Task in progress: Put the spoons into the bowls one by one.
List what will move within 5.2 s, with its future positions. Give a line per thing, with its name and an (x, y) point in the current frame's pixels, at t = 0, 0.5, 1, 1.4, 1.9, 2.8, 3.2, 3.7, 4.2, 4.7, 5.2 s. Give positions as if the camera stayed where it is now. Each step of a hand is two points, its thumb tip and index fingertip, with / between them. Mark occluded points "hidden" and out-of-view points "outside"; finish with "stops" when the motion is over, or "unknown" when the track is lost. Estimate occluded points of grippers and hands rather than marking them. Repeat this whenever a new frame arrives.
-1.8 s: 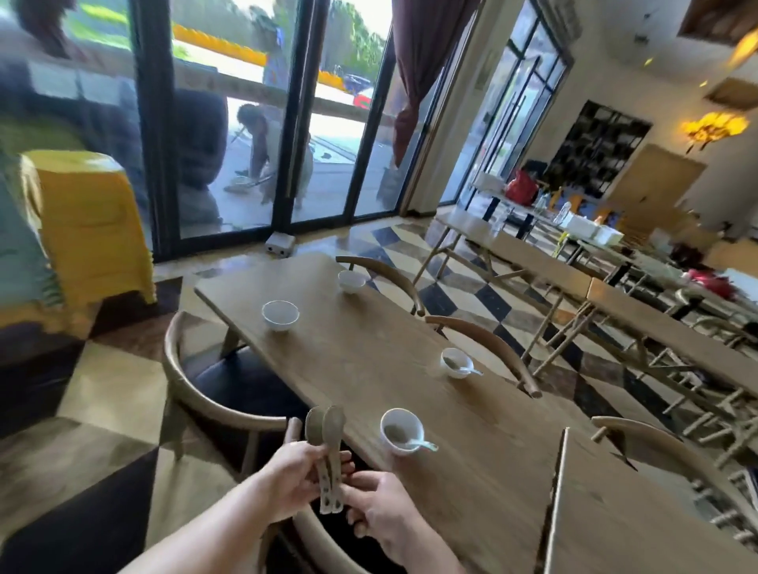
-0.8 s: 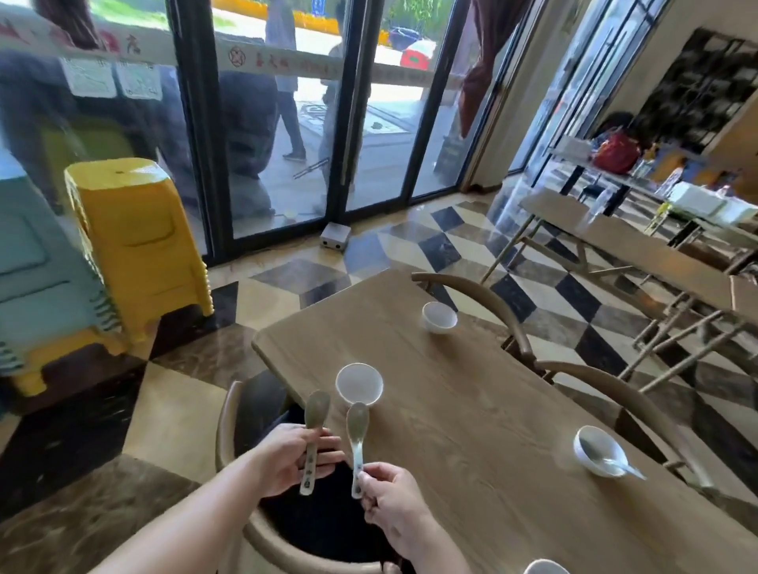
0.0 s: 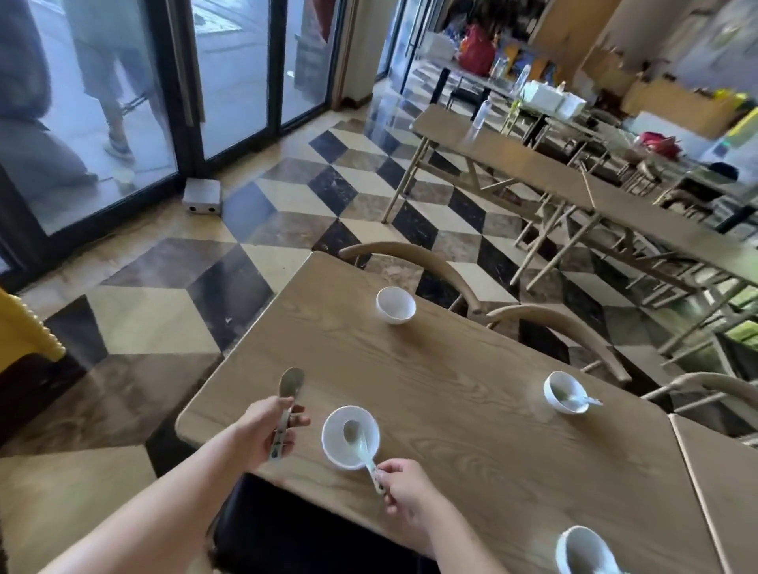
ceramic soup spoon: (284, 412) (306, 428) (320, 458) (332, 462) (397, 411) (404, 309) stops
left hand: (293, 402)/(302, 411) (316, 440)/(326, 442) (333, 463)/(339, 473) (346, 464)/(355, 475) (414, 418)/(413, 430) (351, 356)/(333, 328) (346, 360)/(331, 335) (346, 361)/(331, 336) (344, 360)/(331, 334) (417, 423)/(407, 421) outside
right hand: (380, 481)/(373, 480) (377, 460)/(376, 462) (404, 459)/(399, 448) (411, 453)/(404, 444) (400, 407)/(398, 411) (413, 315)/(411, 312) (408, 310)/(413, 311) (414, 313)/(417, 315) (424, 331)/(425, 335) (506, 474)/(510, 488) outside

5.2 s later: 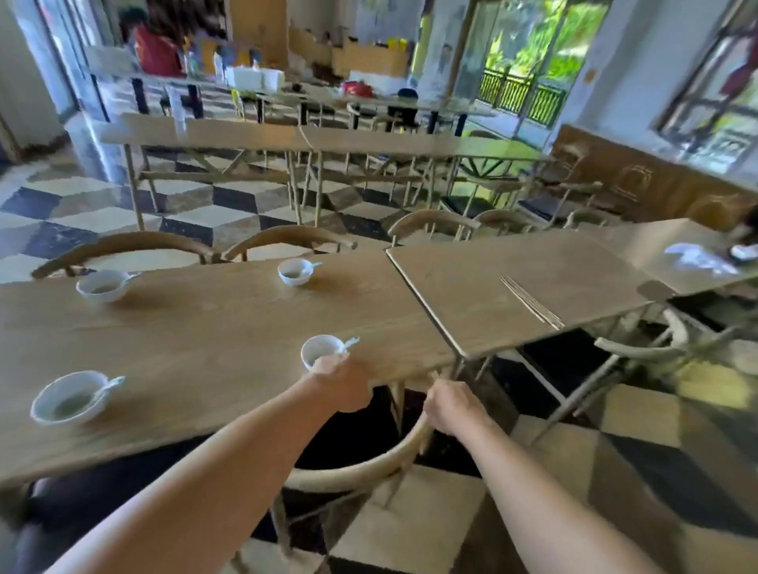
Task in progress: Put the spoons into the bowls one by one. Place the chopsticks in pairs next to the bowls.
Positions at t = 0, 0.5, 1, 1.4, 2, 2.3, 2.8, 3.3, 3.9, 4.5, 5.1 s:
bundle of wooden chopsticks: (533, 303) (533, 303) (533, 303) (533, 303) (515, 298) (516, 306) (489, 319) (486, 366) (427, 336) (398, 322) (335, 321)
pair of wooden chopsticks: hidden hidden hidden hidden hidden hidden hidden hidden hidden (408, 302) (385, 300)
left hand: (359, 383)/(358, 374) (462, 378)/(453, 377) (515, 315)/(509, 318) (523, 295)/(518, 298) (522, 304)/(519, 311) (516, 305)/(513, 309) (490, 302)/(489, 322) (497, 346)/(503, 365) (431, 317)/(437, 330) (400, 307)/(406, 310) (340, 311)/(343, 316)
right hand: (429, 396)/(434, 405) (514, 406)/(517, 411) (558, 329)/(561, 335) (557, 300)/(559, 304) (531, 310)/(528, 301) (529, 308)/(526, 304) (483, 307)/(483, 322) (477, 354)/(478, 372) (426, 318)/(431, 315) (403, 291)/(407, 289) (382, 300)/(386, 301)

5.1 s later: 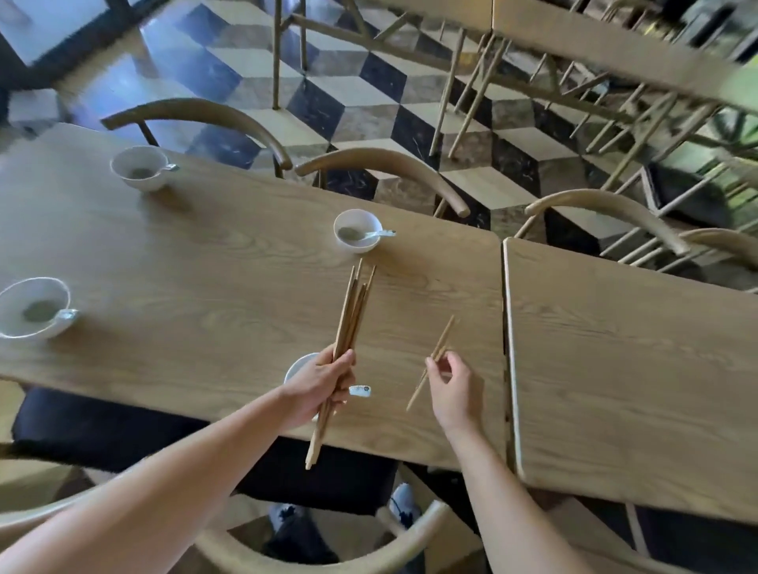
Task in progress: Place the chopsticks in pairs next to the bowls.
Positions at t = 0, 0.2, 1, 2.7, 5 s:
bundle of wooden chopsticks: (340, 361) (322, 367) (267, 373) (280, 378) (275, 386)
pair of wooden chopsticks: (431, 363) (423, 385) (376, 393) (391, 394) hidden
left hand: (351, 352)/(349, 366) (337, 356)/(329, 367) (285, 355)/(281, 370) (297, 361)/(294, 374) (291, 367)/(288, 381)
right hand: (427, 360)/(431, 369) (419, 380)/(426, 388) (372, 385)/(385, 377) (393, 385)/(395, 383) unknown

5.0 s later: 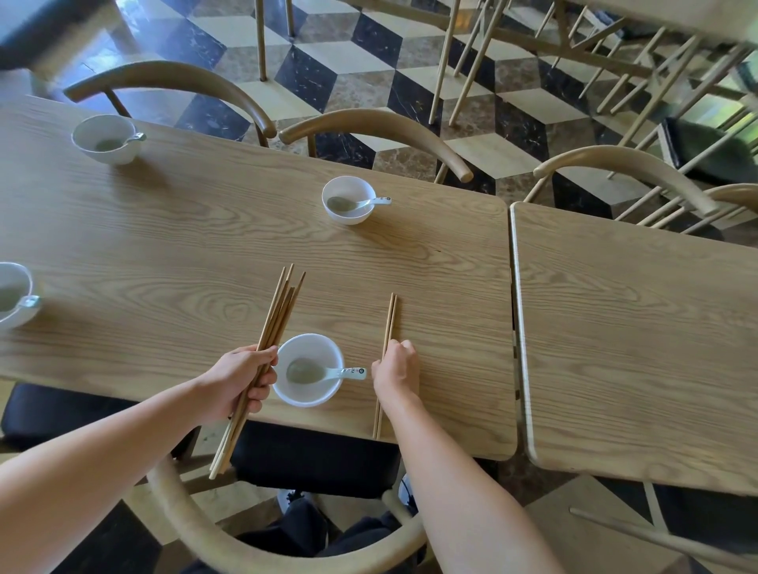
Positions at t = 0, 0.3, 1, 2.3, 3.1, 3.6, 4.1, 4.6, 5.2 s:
bundle of wooden chopsticks: (258, 370) (258, 372) (369, 383) (448, 420) (278, 259) (255, 261) stops
pair of wooden chopsticks: hidden hidden hidden (491, 377) (423, 231) (404, 224) stops
left hand: (276, 350)/(273, 364) (277, 351)/(273, 364) (397, 366)/(408, 385) (481, 412)/(481, 414) (297, 245)/(306, 252) (274, 235)/(277, 257) stops

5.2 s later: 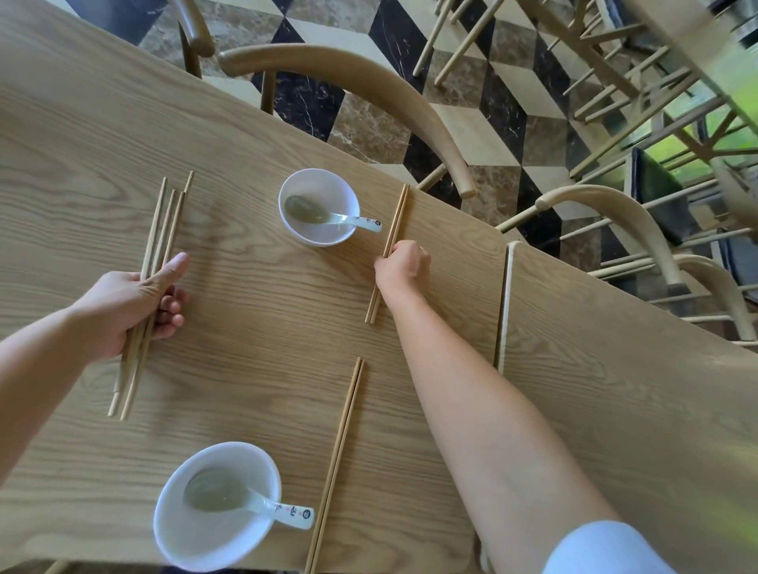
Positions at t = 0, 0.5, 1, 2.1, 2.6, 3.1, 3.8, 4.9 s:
bundle of wooden chopsticks: (150, 296) (150, 297) (150, 297) (117, 330) (99, 353) stops
left hand: (188, 253)/(183, 290) (188, 251)/(184, 291) (188, 252)/(184, 293) (163, 277)/(150, 316) (158, 304)/(136, 343) stops
right hand: (384, 258)/(387, 264) (383, 255)/(387, 260) (384, 260)/(386, 265) (396, 303)/(399, 306) (377, 288)/(391, 298) (375, 293)/(385, 299) (373, 290)/(380, 292) (372, 291)/(379, 292)

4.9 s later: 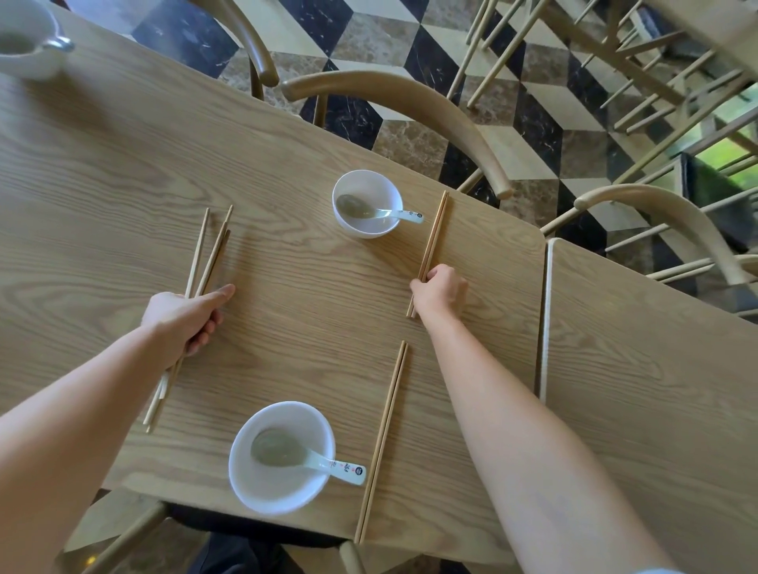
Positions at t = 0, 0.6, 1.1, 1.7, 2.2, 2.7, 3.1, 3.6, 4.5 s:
bundle of wooden chopsticks: (188, 317) (187, 318) (187, 318) (187, 318) (188, 318) (187, 317) (148, 356) outside outside
left hand: (236, 285)/(217, 317) (236, 284)/(217, 316) (236, 285)/(217, 317) (236, 285)/(217, 317) (235, 284)/(216, 317) (235, 284)/(216, 316) (210, 318)/(185, 358) outside outside
right hand: (414, 280)/(421, 281) (412, 279)/(420, 279) (414, 279)/(421, 280) (413, 279)/(418, 280) (415, 280)/(420, 281) (416, 282)/(425, 287) (470, 347)/(468, 359) outside outside

